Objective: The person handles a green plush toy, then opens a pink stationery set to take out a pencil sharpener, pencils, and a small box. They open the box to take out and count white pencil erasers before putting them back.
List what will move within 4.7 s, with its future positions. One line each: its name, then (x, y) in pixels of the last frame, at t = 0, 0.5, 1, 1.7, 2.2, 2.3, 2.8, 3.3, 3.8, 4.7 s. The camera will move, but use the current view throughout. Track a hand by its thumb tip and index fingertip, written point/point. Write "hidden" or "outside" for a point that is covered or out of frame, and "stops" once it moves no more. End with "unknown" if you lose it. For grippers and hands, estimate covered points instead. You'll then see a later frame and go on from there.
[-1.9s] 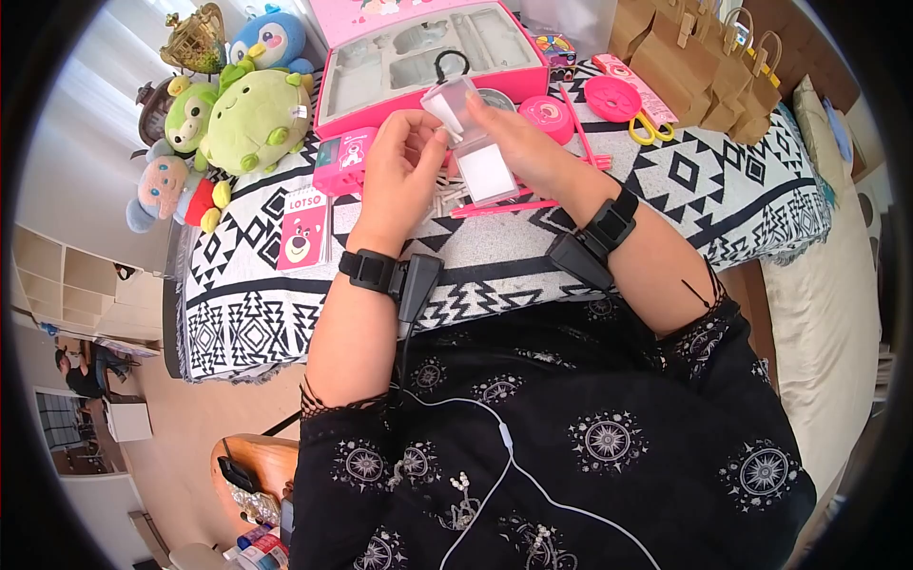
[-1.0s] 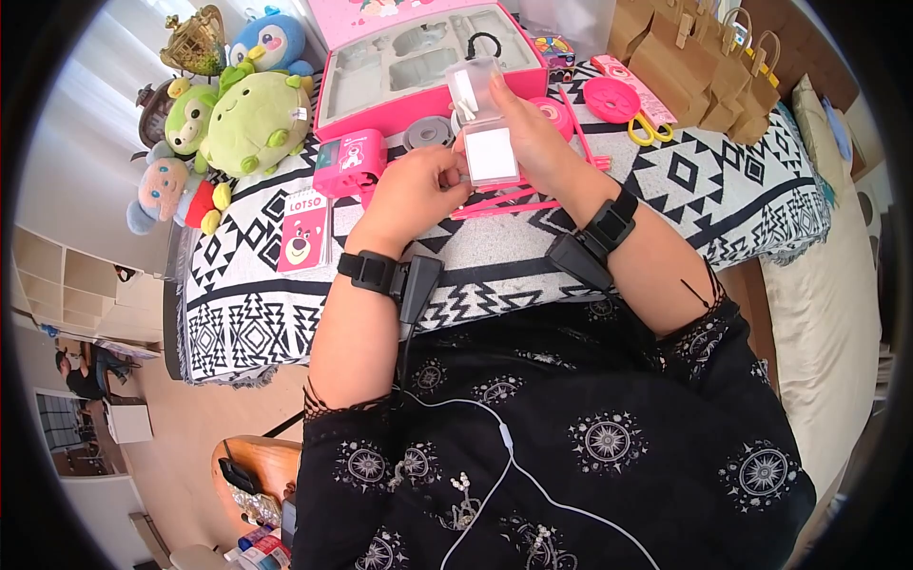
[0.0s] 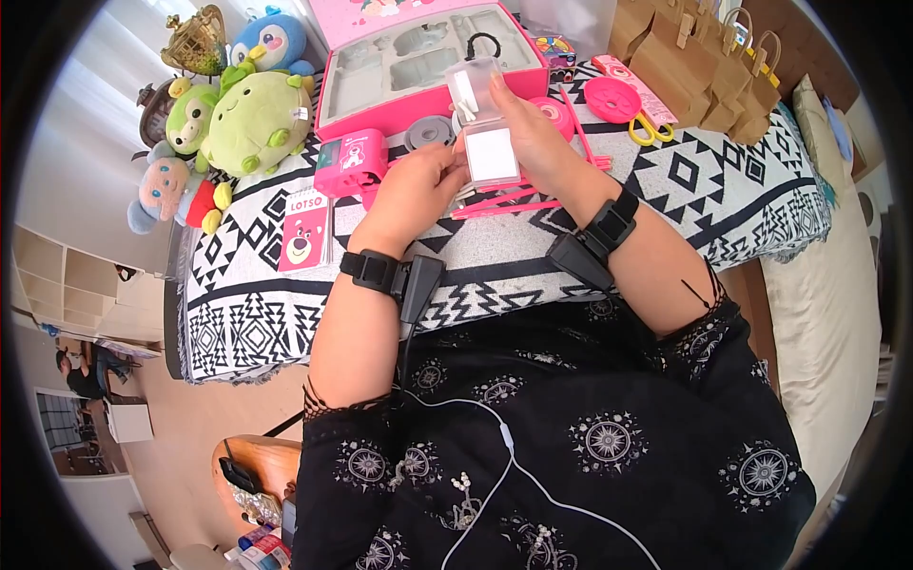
small clear plastic box with hinged lid: (484, 121) (482, 123) (470, 143) (469, 146) (499, 106) (497, 110) (489, 116) stops
small white eraser refill: hidden (435, 125) (440, 129) (452, 145) hidden hidden hidden hidden hidden hidden
left hand: (467, 173)/(462, 170) (425, 127)/(427, 120) (430, 130)/(430, 122) (441, 134)/(436, 126) (470, 170)/(463, 160) (477, 181)/(466, 168) (476, 192)/(462, 180) (471, 189)/(461, 182) (468, 181)/(460, 172) (464, 182)/(461, 174)
right hand: (495, 74)/(458, 115) (494, 75)/(456, 112) (466, 96)/(441, 134) (462, 105)/(441, 140) (518, 62)/(468, 92) (516, 64)/(464, 96) (506, 70)/(456, 101) (501, 71)/(459, 109) stops

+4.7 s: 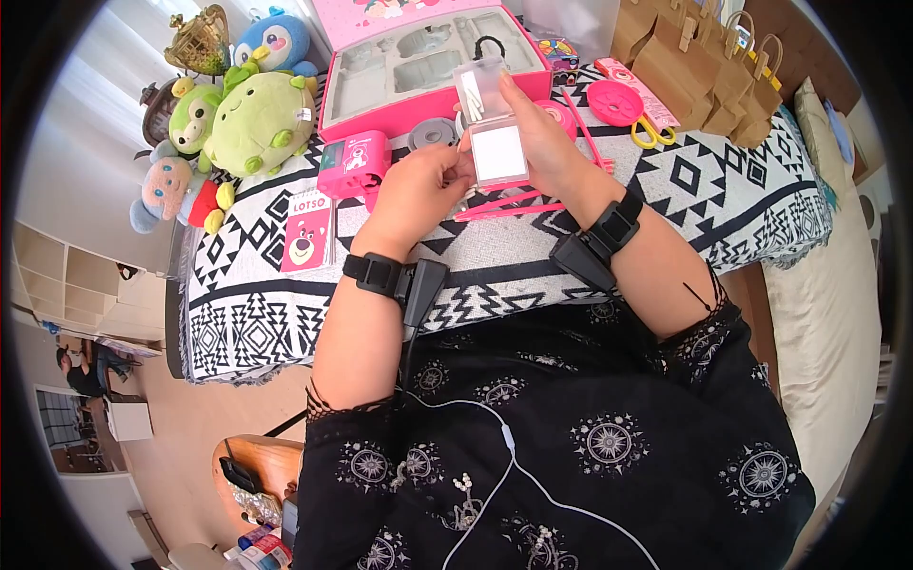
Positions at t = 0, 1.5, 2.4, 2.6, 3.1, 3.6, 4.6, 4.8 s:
small clear plastic box with hinged lid: (491, 121) (512, 103) (509, 103) (508, 104) (507, 106) (502, 109) (469, 150) (470, 151)
left hand: (467, 184)/(464, 177) (477, 185)/(482, 170) (467, 193)/(463, 171) (469, 200)/(463, 177) (468, 197)/(456, 184) (461, 181)/(457, 179) (450, 149)/(447, 147) (452, 149)/(450, 148)
right hand: (505, 74)/(460, 115) (537, 61)/(485, 85) (533, 61)/(485, 83) (532, 60)/(485, 85) (529, 60)/(481, 85) (523, 63)/(476, 91) (460, 115)/(443, 144) (459, 116)/(444, 146)

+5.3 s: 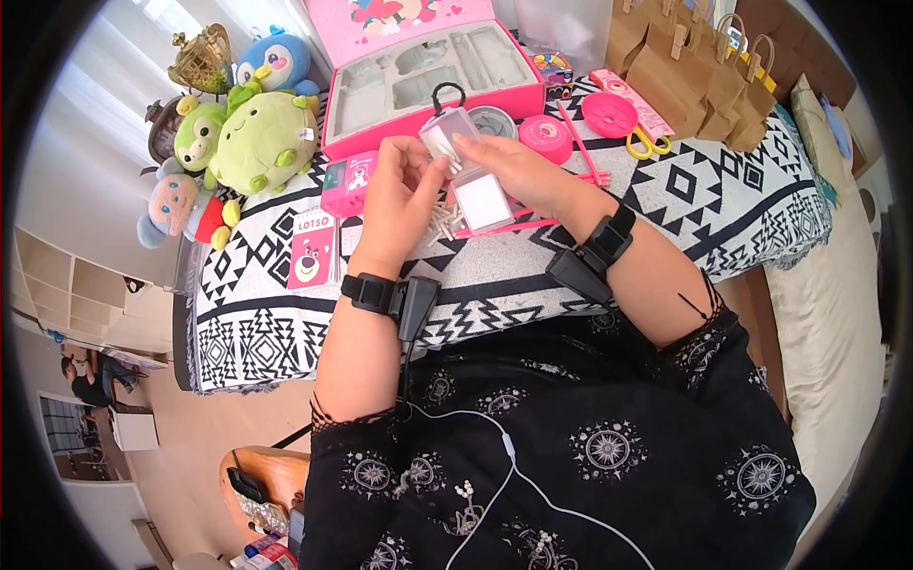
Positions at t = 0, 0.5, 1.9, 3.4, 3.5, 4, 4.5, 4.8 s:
small clear plastic box with hinged lid: (468, 168) (485, 141) (481, 145) (470, 179) (470, 179) (482, 145) stops
small white eraser refill: hidden hidden (439, 150) (450, 175) (451, 176) hidden hidden hidden
left hand: (444, 162)/(429, 152) (463, 201)/(457, 193) (436, 162)/(436, 151) (442, 163)/(433, 158) (444, 165)/(433, 157) (445, 170)/(438, 167) (466, 211)/(456, 201) (464, 213)/(456, 202)
right hand: (458, 134)/(442, 161) (489, 100)/(462, 128) (481, 107)/(456, 132) (450, 149)/(441, 173) (450, 148)/(441, 173) (478, 109)/(458, 134) stops

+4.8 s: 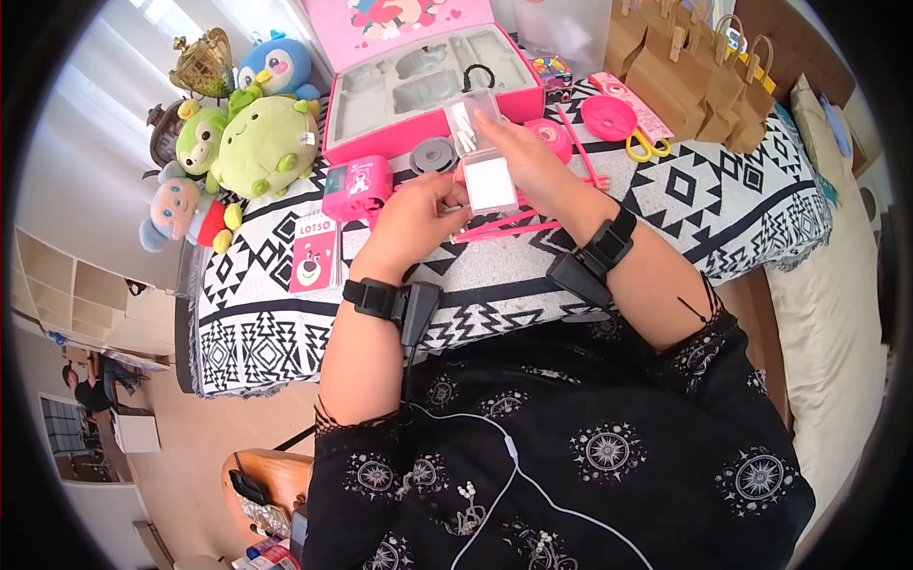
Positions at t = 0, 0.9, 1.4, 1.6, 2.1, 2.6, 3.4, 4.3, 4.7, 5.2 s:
small clear plastic box with hinged lid: (481, 151) (479, 153) (480, 154) (479, 155) (475, 159) (469, 175) (468, 182) (469, 171) stops
left hand: (465, 217)/(456, 207) (462, 194)/(455, 188) (454, 182)/(453, 175) (449, 178)/(448, 172) (440, 166)/(432, 161) (444, 169)/(431, 166) (453, 178)/(448, 170) (429, 160)/(421, 151) (433, 162)/(426, 149) (432, 163)/(423, 161)
right hand: (479, 114)/(458, 139) (475, 117)/(455, 142) (475, 117)/(452, 138) (474, 117)/(452, 138) (470, 121)/(450, 144) (453, 146)/(441, 168) (450, 155)/(438, 174) (455, 141)/(442, 165) (461, 132)/(443, 154) (461, 132)/(442, 156)

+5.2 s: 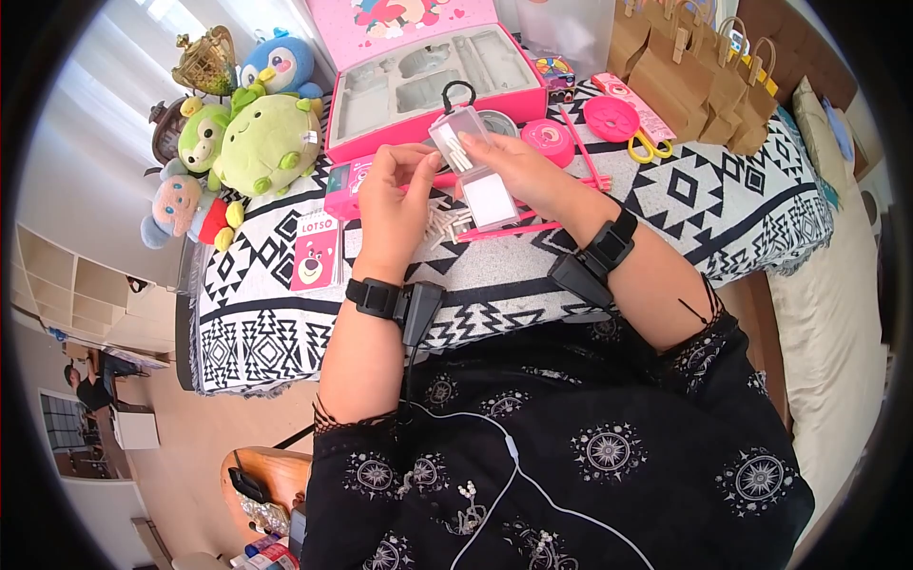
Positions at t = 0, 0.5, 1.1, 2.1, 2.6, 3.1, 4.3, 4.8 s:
left hand: (435, 162)/(426, 160) (428, 156)/(420, 157) (428, 156)/(422, 153) (436, 162)/(423, 151) (426, 156)/(425, 141) (459, 194)/(451, 189) (466, 216)/(462, 201) (467, 209)/(462, 198)

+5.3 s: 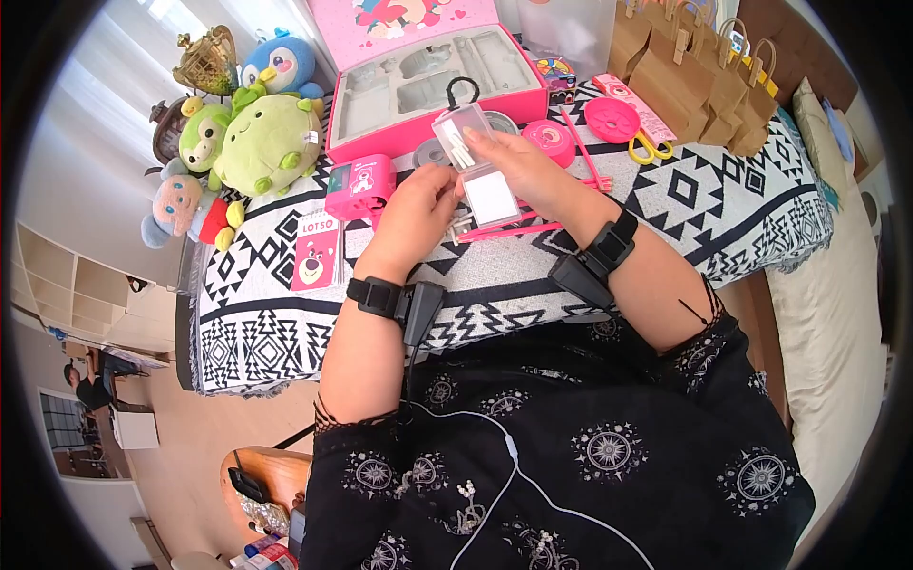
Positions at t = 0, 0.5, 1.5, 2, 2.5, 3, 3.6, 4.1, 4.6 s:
left hand: (464, 190)/(458, 185) (462, 192)/(453, 190) (465, 202)/(454, 199) (464, 203)/(455, 198) (466, 205)/(456, 199) (463, 207)/(461, 192) stops
right hand: (467, 133)/(449, 153) (465, 135)/(447, 155) (460, 145)/(448, 166) (460, 144)/(449, 166) (460, 144)/(448, 167) (458, 149)/(447, 171) (457, 149)/(447, 173) stops

